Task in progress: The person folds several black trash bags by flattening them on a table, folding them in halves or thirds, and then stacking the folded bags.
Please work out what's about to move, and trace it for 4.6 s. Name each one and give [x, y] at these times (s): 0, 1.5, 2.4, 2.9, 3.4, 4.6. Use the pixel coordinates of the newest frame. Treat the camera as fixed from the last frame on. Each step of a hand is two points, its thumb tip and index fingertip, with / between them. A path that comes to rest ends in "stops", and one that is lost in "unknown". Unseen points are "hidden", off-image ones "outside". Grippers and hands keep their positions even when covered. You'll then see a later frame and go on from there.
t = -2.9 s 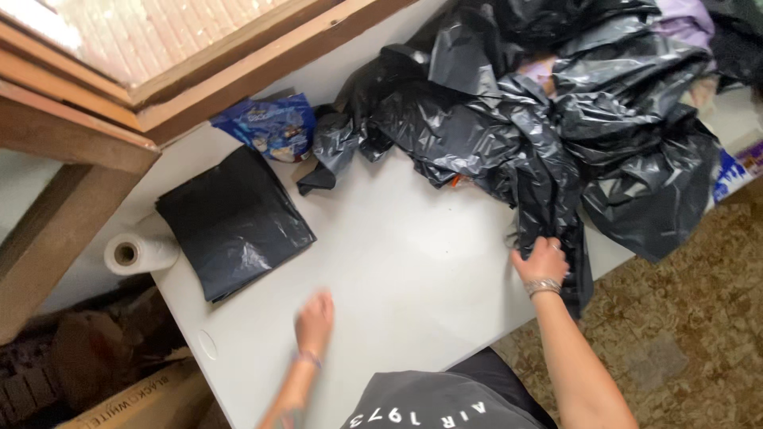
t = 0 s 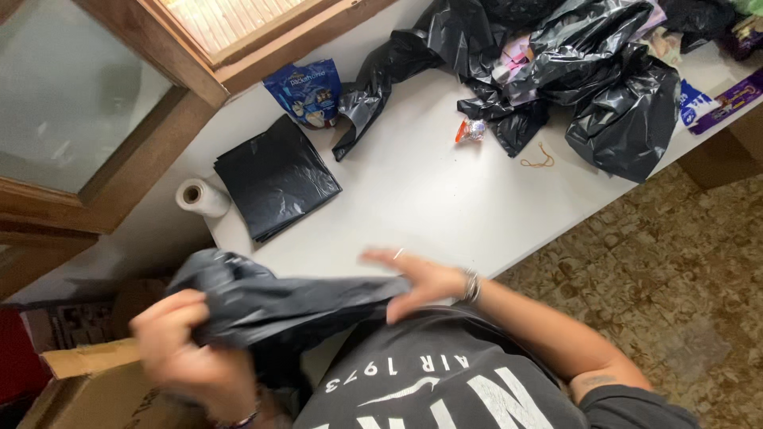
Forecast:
black trash bag: [268, 310] [423, 208] [416, 207] [412, 206] [387, 219] [348, 266]
left hand: [202, 291]/[206, 314] [208, 322]/[196, 326] [329, 346]/[337, 310] [373, 335]/[383, 299] [424, 320]/[427, 287] [341, 299]/[348, 286]
right hand: [390, 311]/[368, 255] [662, 179]/[676, 187] [612, 200]/[605, 197] [562, 201]/[566, 163] [424, 295]/[411, 283] [381, 360]/[369, 364]

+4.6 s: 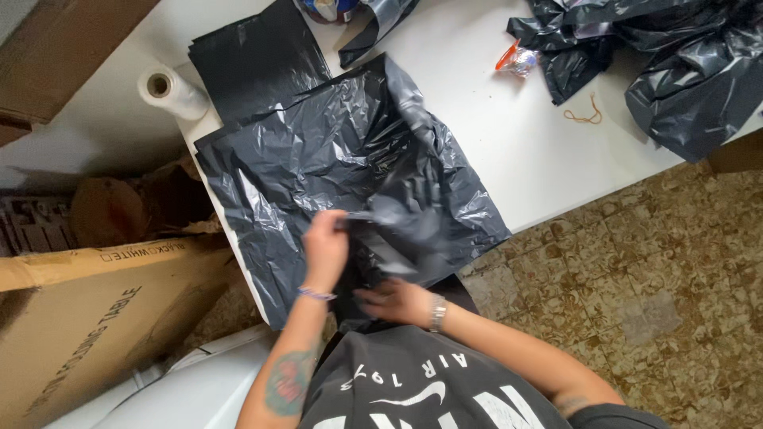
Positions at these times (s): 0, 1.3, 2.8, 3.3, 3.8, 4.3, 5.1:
black trash bag: [352, 197] [334, 198] [425, 160] [420, 155] [416, 160] [411, 163] [409, 165]
left hand: [338, 232]/[348, 219] [259, 250]/[258, 235] [467, 35]/[469, 18] [332, 225]/[327, 221] [336, 245]/[329, 252] [337, 249]/[333, 257] [331, 254]/[327, 263]
right hand: [374, 301]/[362, 305] [480, 252]/[477, 237] [537, 248]/[533, 235] [517, 228]/[513, 215] [505, 230]/[499, 222] [547, 237]/[555, 230] [545, 219]/[545, 219]

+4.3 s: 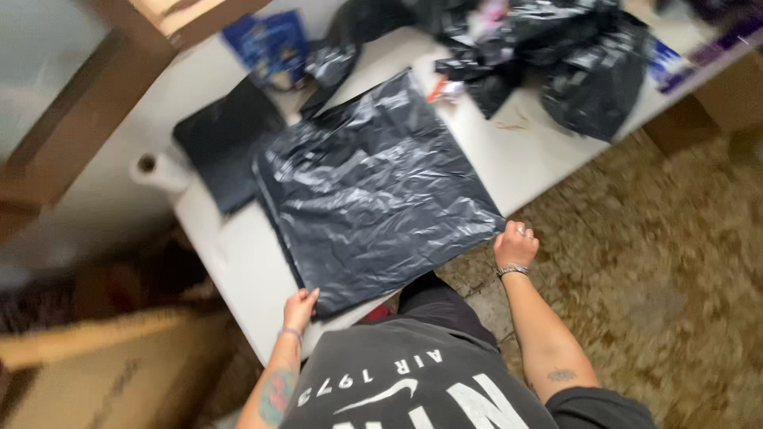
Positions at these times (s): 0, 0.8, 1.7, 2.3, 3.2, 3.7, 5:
black trash bag: [372, 197] [371, 199] [387, 197] [392, 174] [398, 175] stops
left hand: [321, 287]/[319, 296] [315, 291]/[312, 301] [343, 290]/[333, 289] [458, 211]/[483, 183] stops
right hand: [506, 238]/[510, 229] [503, 223]/[504, 224] [507, 219]/[514, 228] [509, 226]/[511, 224] [525, 244]/[530, 243] [525, 240]/[529, 242] [510, 240]/[514, 242]

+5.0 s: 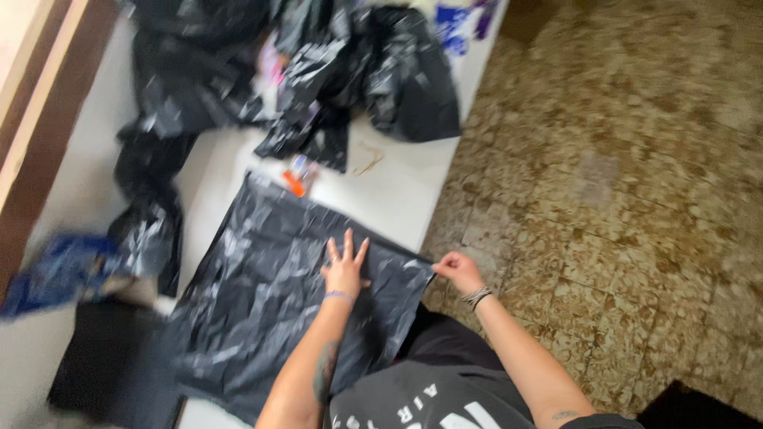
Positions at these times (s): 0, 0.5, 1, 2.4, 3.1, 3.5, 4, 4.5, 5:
black trash bag: [292, 298] [297, 282] [289, 291] [288, 293] [288, 298] [295, 281] [310, 261] [296, 266] [279, 302]
left hand: [367, 287]/[367, 241] [366, 286]/[367, 240] [366, 286]/[366, 240] [362, 286]/[362, 241] [362, 287]/[361, 242] [366, 286]/[364, 239] [365, 282]/[362, 238] [365, 285]/[363, 239] [335, 226]/[318, 204]
right hand: [432, 266]/[437, 264] [432, 267]/[439, 264] [431, 269]/[436, 265] [440, 256]/[444, 255] [436, 265]/[437, 261] [435, 263]/[440, 264] [426, 257]/[428, 255] [437, 257]/[437, 267] [390, 293]/[373, 257]

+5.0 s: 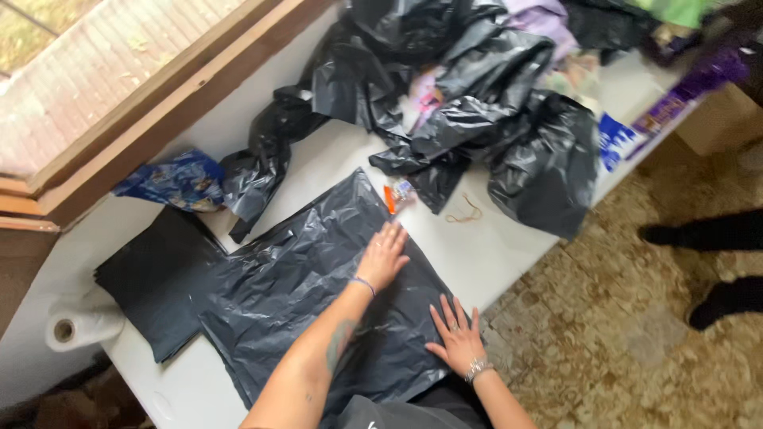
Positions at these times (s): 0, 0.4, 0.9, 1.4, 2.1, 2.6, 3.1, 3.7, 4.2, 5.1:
black trash bag: [324, 298] [339, 300] [332, 302] [341, 310] [337, 306] [336, 313] [340, 310] [340, 308] [337, 324] [326, 326]
left hand: [408, 257]/[404, 229] [371, 188]/[363, 162] [316, 343]/[309, 326] [343, 309]/[344, 284] [239, 370]/[223, 370] [231, 344]/[229, 350] [231, 339]/[233, 344] [237, 385]/[227, 387] [289, 419]/[274, 417] outside
right hand: [425, 345]/[430, 306] [425, 347]/[430, 305] [425, 348]/[430, 304] [429, 342]/[438, 302] [427, 343]/[434, 301] [441, 332]/[461, 307] [469, 322]/[483, 319] [466, 325]/[474, 322] [451, 345]/[451, 344] [413, 347]/[409, 351]

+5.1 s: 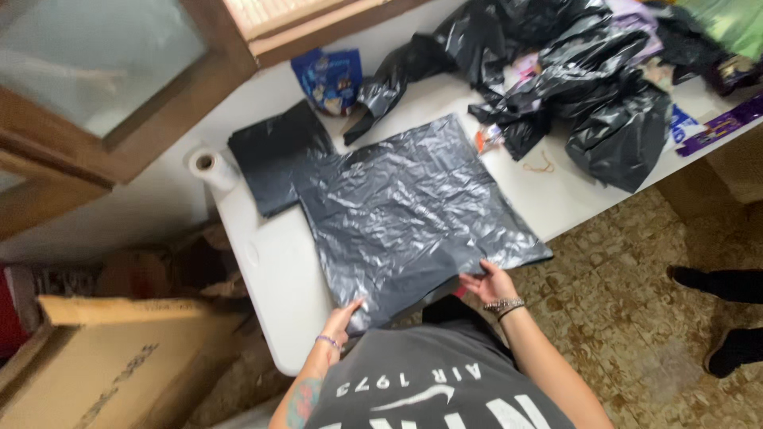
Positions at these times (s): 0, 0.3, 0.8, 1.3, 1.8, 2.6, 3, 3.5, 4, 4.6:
black trash bag: [411, 220] [412, 217] [402, 247] [403, 249] [410, 251] [405, 248] [407, 246] [402, 250] [400, 243] [398, 243]
left hand: [366, 296]/[354, 309] [356, 305]/[353, 304] [304, 326]/[289, 308] [319, 278]/[310, 265] [317, 244]/[308, 247] [308, 252]/[300, 258] [318, 298]/[312, 305] [321, 312]/[321, 315] [363, 282]/[364, 271] [331, 302]/[313, 284]
right hand: [479, 258]/[473, 264] [497, 251]/[496, 259] [525, 271]/[526, 284] [473, 204]/[462, 211] [448, 191]/[439, 195] [503, 228]/[508, 231] [512, 242]/[518, 243] [499, 259]/[505, 253] [491, 243]/[485, 231] [476, 260]/[479, 236]

